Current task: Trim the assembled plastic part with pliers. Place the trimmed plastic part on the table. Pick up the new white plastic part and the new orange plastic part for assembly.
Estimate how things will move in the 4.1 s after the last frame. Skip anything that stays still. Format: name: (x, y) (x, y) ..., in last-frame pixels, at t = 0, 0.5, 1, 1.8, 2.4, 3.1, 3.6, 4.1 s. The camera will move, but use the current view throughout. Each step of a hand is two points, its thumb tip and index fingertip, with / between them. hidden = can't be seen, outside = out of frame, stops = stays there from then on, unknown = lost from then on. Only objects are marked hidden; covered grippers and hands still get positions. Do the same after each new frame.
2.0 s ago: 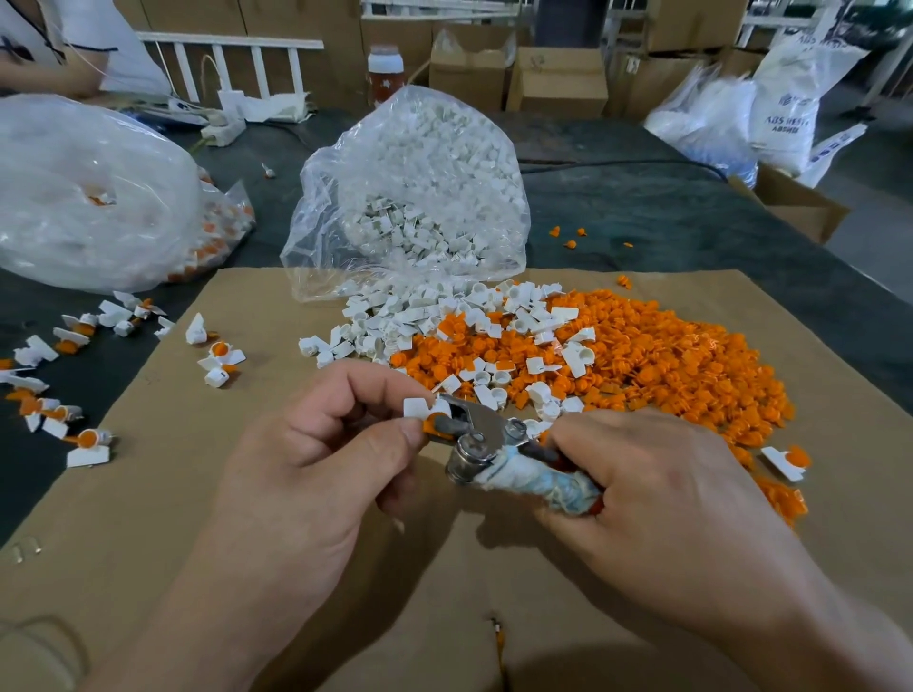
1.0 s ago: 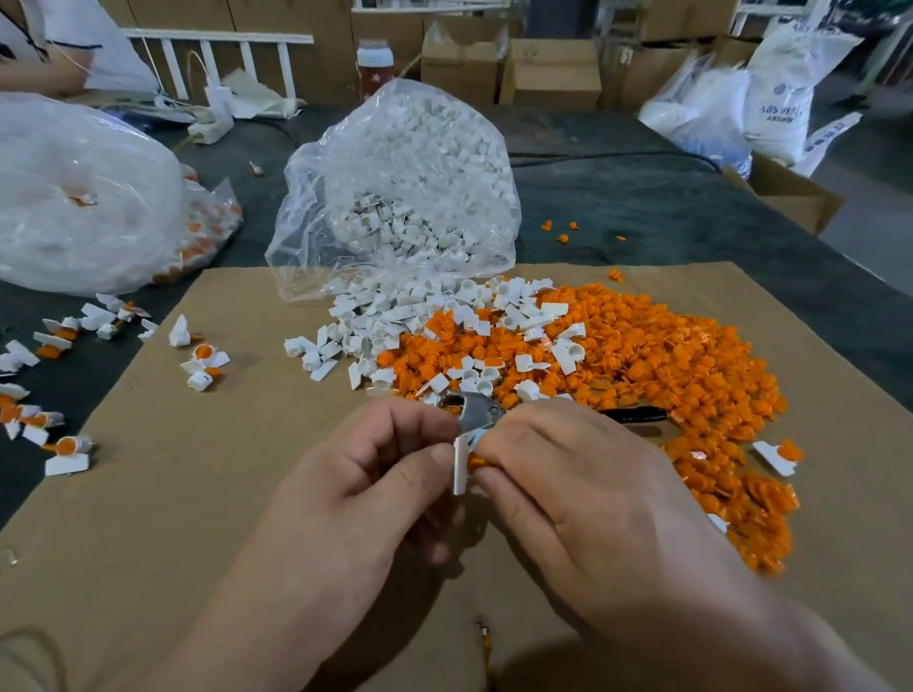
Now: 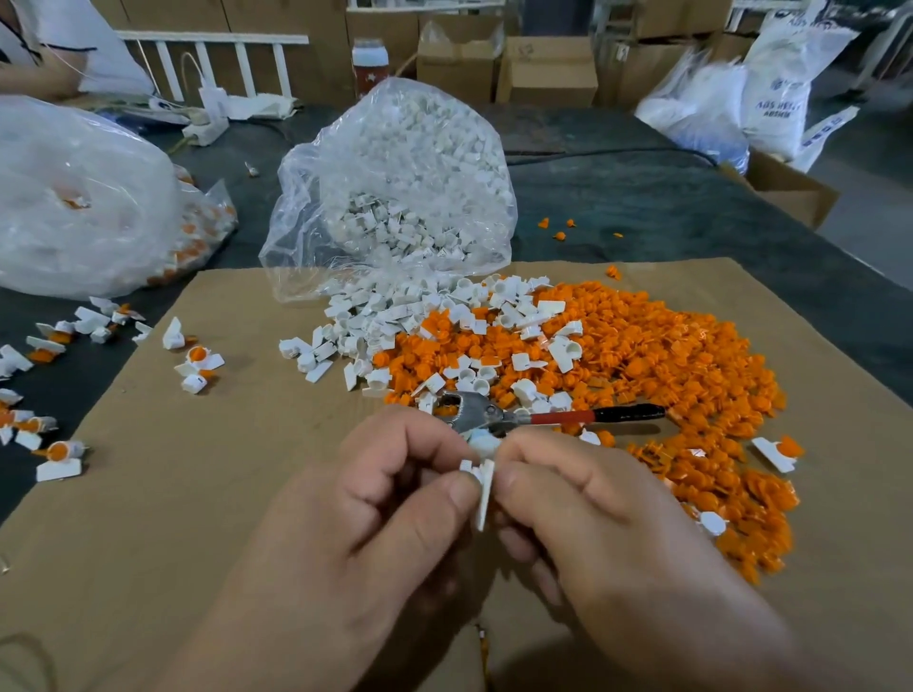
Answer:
red-handled pliers with cloth wrap: (521, 427) (521, 427) (521, 427) (510, 428) (529, 395) stops
assembled white and orange plastic part: (481, 488) (240, 462) (45, 441) stops
small white plastic part: hidden hidden hidden hidden (434, 480) (434, 480) (434, 480) (453, 480)
small orange plastic cap: hidden hidden hidden hidden hidden (421, 468) (480, 464) (488, 436)
right hand: (477, 461)/(497, 534) (490, 468)/(498, 493) (475, 496)/(477, 507) (546, 485)/(528, 455) (466, 490)/(466, 418) (462, 490)/(462, 437) (456, 470)/(450, 460) (490, 446)/(465, 416)

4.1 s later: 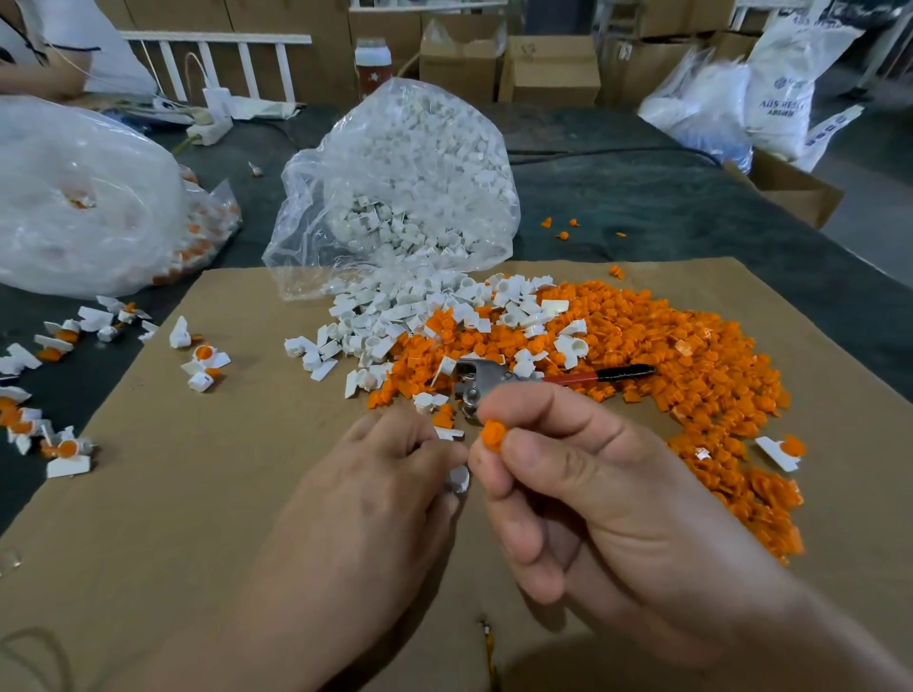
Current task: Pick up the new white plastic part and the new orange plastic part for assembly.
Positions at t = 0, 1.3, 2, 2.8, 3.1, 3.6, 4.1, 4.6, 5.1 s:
red-handled pliers with cloth wrap: (531, 384) (531, 384) (531, 384) (531, 384) (531, 384) (531, 384) (531, 384) (531, 384) (538, 407)
small white plastic part: (458, 478) (441, 465) (454, 449) (453, 462) (461, 458) (469, 463) (475, 484) (408, 423) (392, 411)
small orange plastic cap: (494, 434) (469, 475) (483, 472) (474, 476) (477, 472) (484, 478) (495, 501) (427, 432) (410, 419)
left hand: (455, 491)/(462, 476) (445, 439)/(460, 458) (464, 453)/(487, 472) (447, 464)/(475, 460) (479, 478)/(473, 468) (497, 504)/(484, 451) (497, 527)/(489, 471) (457, 497)/(436, 433) (420, 451)/(422, 416)
right hand: (496, 444)/(471, 414) (462, 491)/(438, 463) (473, 479)/(454, 456) (476, 483)/(467, 477) (476, 479)/(470, 483) (494, 489)/(470, 456) (494, 485)/(487, 473) (535, 448)/(543, 349) (549, 445)/(544, 359)

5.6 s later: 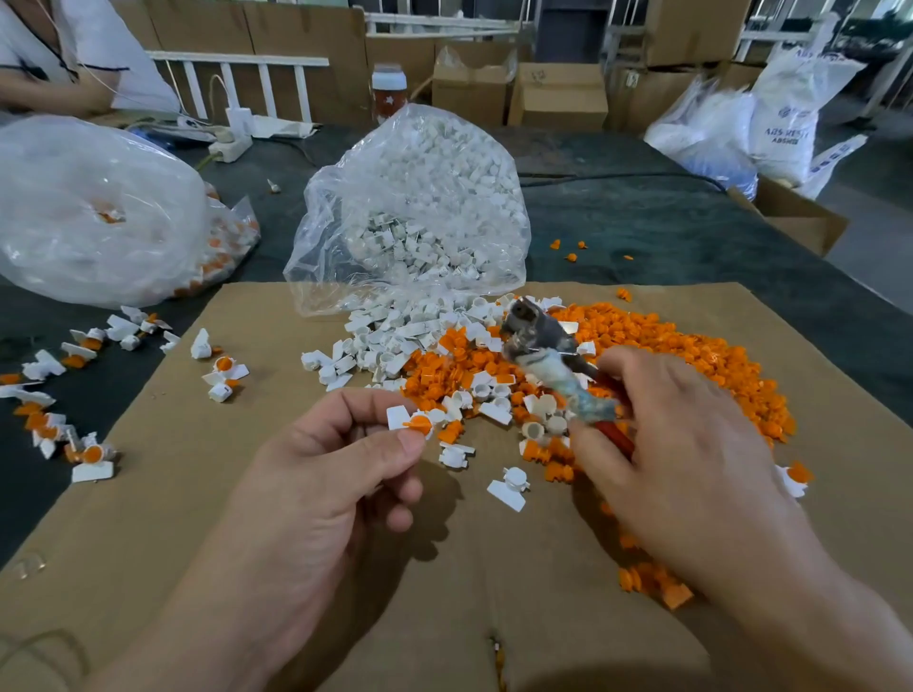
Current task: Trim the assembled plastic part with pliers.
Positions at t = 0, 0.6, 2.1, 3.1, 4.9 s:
red-handled pliers with cloth wrap: (565, 368) (522, 455) (530, 459) (544, 438) (544, 438)
small white plastic part: (402, 418) (403, 409) (381, 410) (499, 479) (191, 337)
small orange plastic cap: (418, 425) (417, 417) (400, 420) (502, 479) hidden
left hand: (442, 472)/(426, 426) (433, 458)/(419, 407) (393, 430)/(399, 421) (491, 488)/(486, 490) (274, 363)/(284, 352)
right hand: (571, 425)/(582, 377) (547, 501)/(510, 440) (516, 494)/(542, 461) (497, 474)/(496, 488) (479, 509)/(461, 457)

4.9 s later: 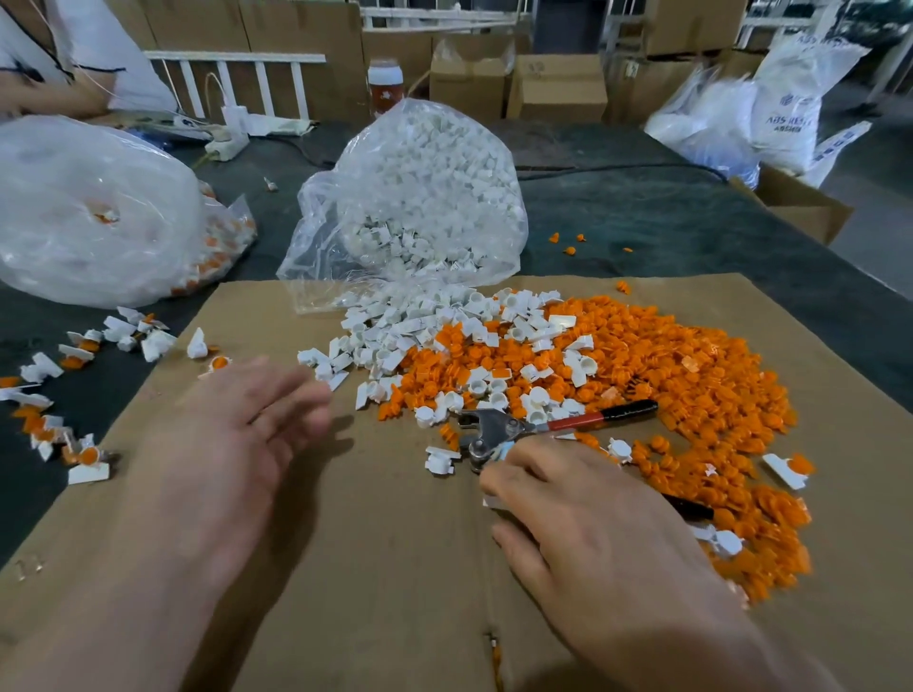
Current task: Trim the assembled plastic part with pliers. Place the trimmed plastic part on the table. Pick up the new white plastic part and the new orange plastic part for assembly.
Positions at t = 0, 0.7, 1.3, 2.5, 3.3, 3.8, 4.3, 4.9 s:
small white plastic part: (492, 501) (497, 512) (501, 521) (476, 516) (504, 496) (534, 493) (523, 500) (478, 451)
small orange plastic cap: hidden hidden hidden (428, 520) (459, 472) (464, 481) (493, 500) (492, 515)
left hand: (268, 361)/(278, 351) (441, 494)/(460, 485) (457, 496)/(435, 500) (469, 526)/(431, 482) (489, 480)/(486, 459) (499, 475)/(513, 457) (515, 504)/(525, 435) (501, 458)/(490, 433)
right hand: (475, 506)/(457, 454) (475, 500)/(438, 439) (473, 509)/(473, 488) (471, 505)/(450, 455) (475, 498)/(470, 472) (507, 431)/(449, 456) (512, 493)/(440, 443) (476, 560)/(420, 509)

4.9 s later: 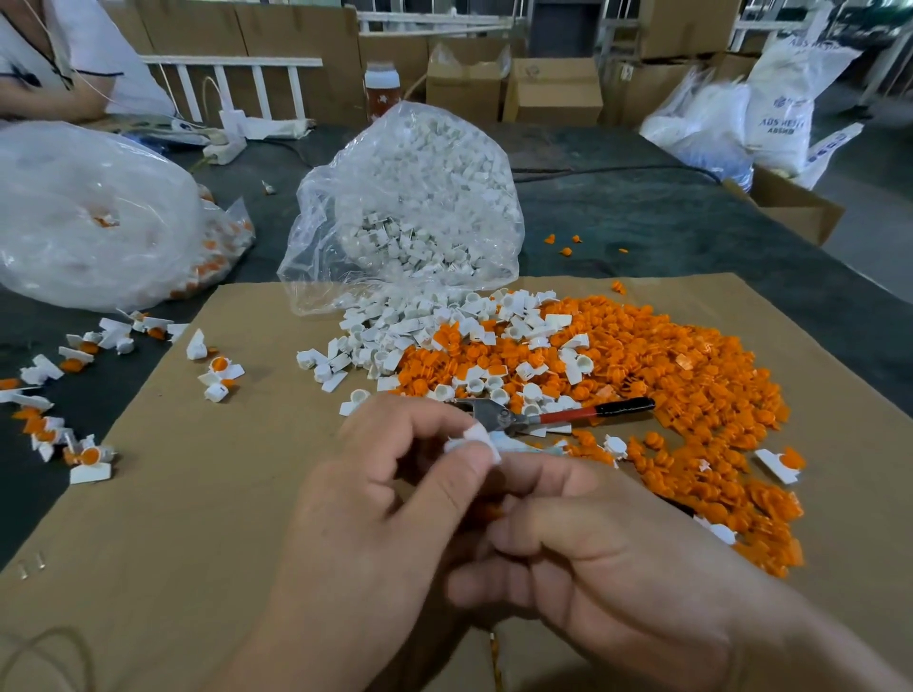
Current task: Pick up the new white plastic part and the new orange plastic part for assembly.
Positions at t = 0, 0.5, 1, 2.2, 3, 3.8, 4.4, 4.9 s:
small white plastic part: (475, 444) (462, 450) (442, 447) (462, 470) (471, 466) (428, 462) (423, 474) (426, 476)
small orange plastic cap: (489, 509) (523, 455) (500, 452) (478, 480) (484, 475) (512, 442) (496, 447) (498, 465)
left hand: (498, 452)/(487, 428) (473, 489)/(474, 435) (455, 454)/(455, 445) (475, 489)/(481, 472) (480, 489)/(482, 444) (478, 514)/(490, 457) (475, 468)/(478, 449) (490, 439)/(480, 460)
right hand: (474, 553)/(419, 503) (523, 412)/(492, 455) (509, 443)/(481, 422) (484, 483)/(464, 478) (486, 489)/(478, 490) (510, 434)/(517, 487) (496, 450)/(495, 498) (499, 461)/(485, 469)

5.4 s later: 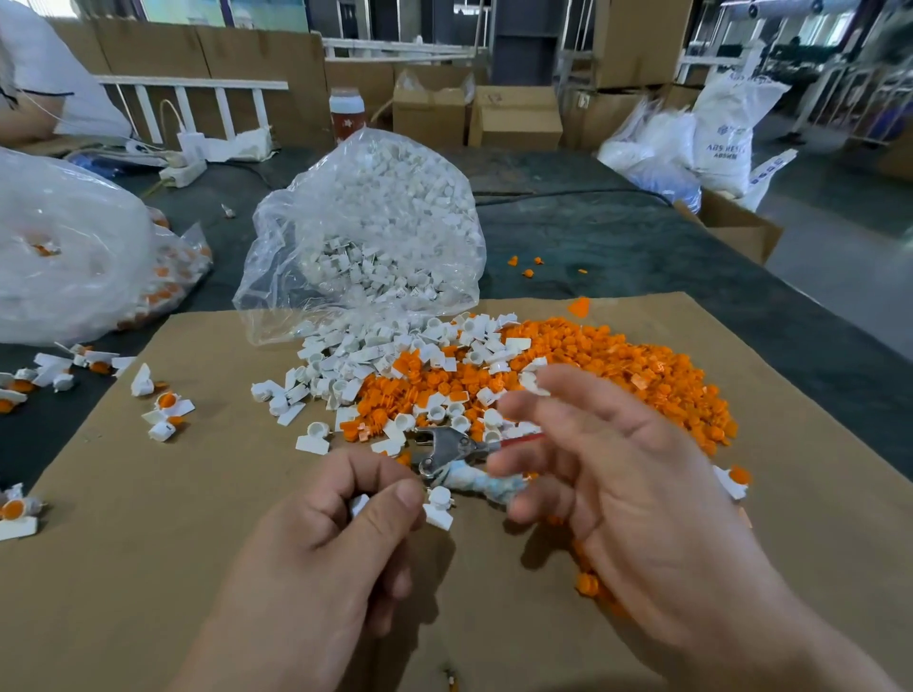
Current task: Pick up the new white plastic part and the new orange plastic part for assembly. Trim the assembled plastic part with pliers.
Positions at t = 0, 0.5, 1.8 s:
small white plastic part: (359, 507) (392, 507) hidden
left hand: (408, 500)/(421, 501) (453, 525)/(424, 492) unknown
right hand: (535, 401)/(534, 365) (464, 490)/(456, 456) unknown

